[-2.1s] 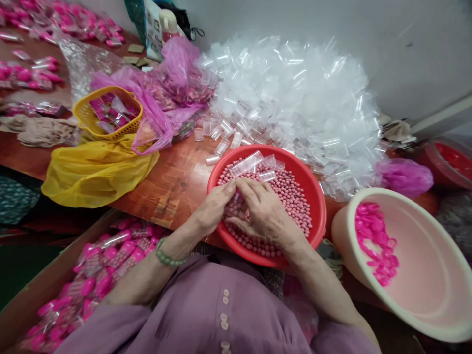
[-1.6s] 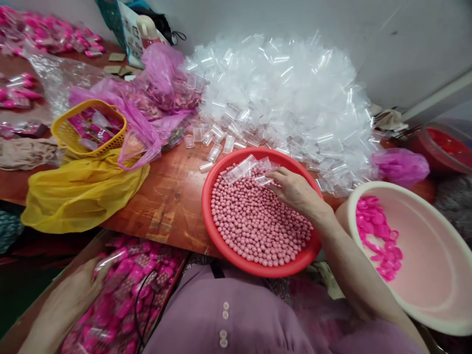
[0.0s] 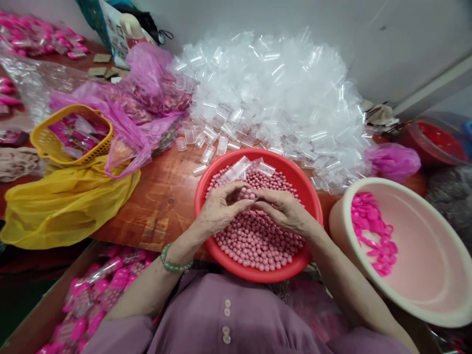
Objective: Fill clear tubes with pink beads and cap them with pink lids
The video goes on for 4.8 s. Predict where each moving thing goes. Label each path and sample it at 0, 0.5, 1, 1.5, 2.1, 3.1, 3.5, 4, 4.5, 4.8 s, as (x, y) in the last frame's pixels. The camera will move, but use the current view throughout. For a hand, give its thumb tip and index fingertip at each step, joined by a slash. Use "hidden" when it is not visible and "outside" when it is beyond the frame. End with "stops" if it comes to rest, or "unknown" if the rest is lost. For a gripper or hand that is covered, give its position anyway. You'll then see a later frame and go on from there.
clear plastic tube: (246, 195) (246, 198) (242, 193) (230, 191) (223, 189) (226, 191) (231, 190) (234, 195) (231, 192) (228, 194)
pink plastic lid: hidden hidden hidden (345, 187) (246, 200) (251, 190) (257, 180) (254, 179) (249, 183) (244, 187)
left hand: (255, 200)/(254, 189) (256, 207)/(254, 197) (253, 204)/(253, 192) (244, 207)/(247, 183) (241, 194)/(239, 182) (242, 197)/(245, 194) (246, 198)/(250, 188) (247, 200)/(250, 190) (248, 200)/(252, 192) (247, 201)/(253, 196)

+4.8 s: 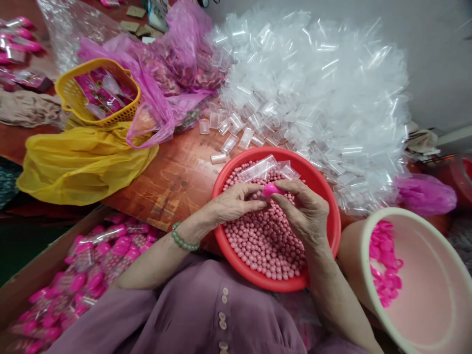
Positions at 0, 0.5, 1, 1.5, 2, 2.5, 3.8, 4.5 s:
clear plastic tube: (257, 195) (260, 196) (259, 195) (258, 197) (260, 206) (257, 199) (251, 203) (256, 201)
pink plastic lid: (272, 190) (285, 185) (281, 185) (280, 186) (268, 187) (261, 184) (260, 190) (261, 188)
left hand: (275, 206)/(279, 201) (274, 204)/(273, 202) (273, 201)/(270, 199) (271, 200)/(268, 200) (266, 204)/(271, 201) (262, 194)/(265, 195) (263, 180)/(268, 200) (271, 203)/(268, 203)
right hand: (273, 194)/(274, 185) (283, 189)/(283, 181) (281, 192)/(279, 184) (282, 192)/(278, 186) (267, 187)/(269, 182) (242, 209)/(263, 174) (259, 199)/(261, 185) (263, 190)/(265, 185)

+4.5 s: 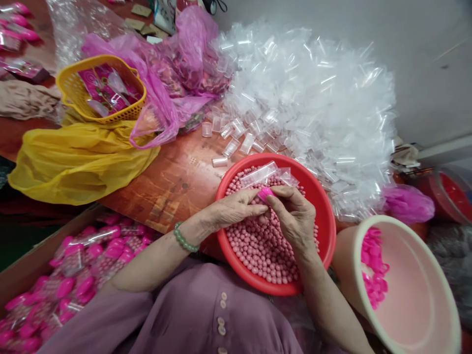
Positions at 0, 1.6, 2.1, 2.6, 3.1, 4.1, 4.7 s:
clear plastic tube: (260, 206) (261, 221) (161, 247) (100, 244) hidden hidden hidden
pink plastic lid: (265, 194) (263, 207) (166, 237) hidden hidden hidden hidden
clear plastic tube: (290, 181) (290, 181) (290, 181) (283, 179) (279, 186) (262, 209) (273, 203)
left hand: (276, 209)/(273, 208) (262, 195)/(269, 201) (172, 219)/(184, 230) (130, 227)/(136, 217) (253, 202)/(256, 190) (269, 224)/(259, 198) (281, 217)/(281, 192)
right hand: (267, 196)/(270, 191) (252, 219)/(265, 197) (272, 203)/(270, 188) (279, 185)/(282, 182) (280, 196)/(275, 183) (260, 218)/(249, 212) (278, 218)/(264, 194)

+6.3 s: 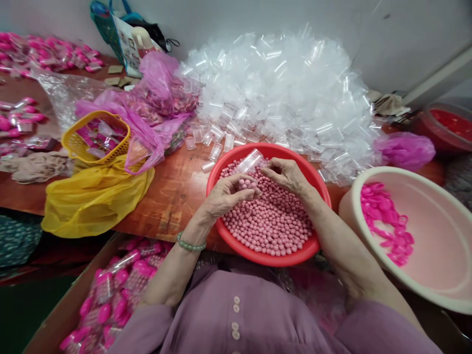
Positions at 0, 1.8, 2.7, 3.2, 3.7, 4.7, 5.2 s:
clear plastic tube: (248, 185) (250, 187) (244, 183) (241, 181) (231, 174) stops
pink plastic lid: hidden (404, 199) (265, 199) (263, 161) (252, 163) (245, 172) (244, 178)
left hand: (260, 194)/(259, 186) (258, 195)/(259, 187) (245, 198)/(255, 176) (252, 186)/(253, 178) (248, 178)/(244, 172) (244, 170)/(243, 170) (242, 169)/(243, 177)
right hand: (260, 169)/(271, 174) (379, 196)/(386, 200) (256, 206)/(249, 200) (261, 153)/(256, 150) (255, 160)/(254, 154) (244, 182)/(243, 171) (242, 184)/(241, 172)

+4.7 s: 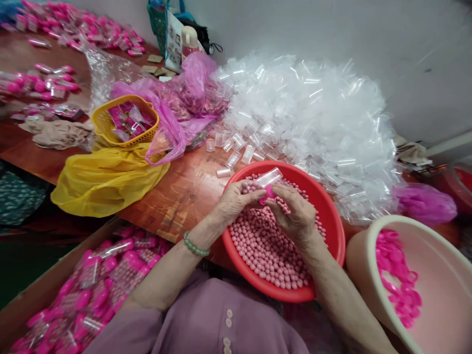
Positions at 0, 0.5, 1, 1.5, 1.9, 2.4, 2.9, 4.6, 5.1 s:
clear plastic tube: (253, 193) (254, 193) (254, 194) (254, 195) (255, 198) (256, 203) (256, 201) hidden hidden
pink plastic lid: (268, 193) (266, 198) (271, 194) (268, 189) (267, 192) (258, 197) (258, 194) hidden hidden
clear plastic tube: (273, 176) (273, 176) (273, 176) (273, 176) (273, 176) (273, 176) (273, 176) (269, 178) (268, 192)
right hand: (265, 202)/(267, 191) (262, 204)/(266, 192) (269, 198)/(266, 188) (265, 193)/(267, 186) (266, 196)/(265, 185) (264, 198)/(256, 192) (248, 219)/(255, 182) (270, 187)/(261, 178) (269, 196)/(267, 186)

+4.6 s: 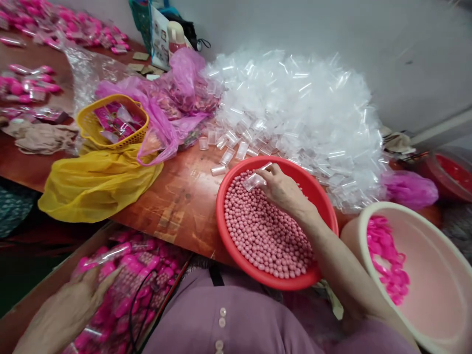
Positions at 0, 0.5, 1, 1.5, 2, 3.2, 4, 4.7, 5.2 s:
clear plastic tube: (264, 173) (264, 187) (281, 197) (274, 192) (269, 205) (272, 210) (276, 211) (279, 212) (277, 215)
clear plastic tube: (251, 182) (261, 177) stops
right hand: (265, 182)/(256, 174) (265, 191)/(262, 181) (275, 208)/(274, 192) (269, 196)/(265, 184) (275, 214)/(270, 198) (280, 208)/(273, 192) (294, 215)/(291, 225) (289, 227)/(283, 219) (284, 224)/(285, 218)

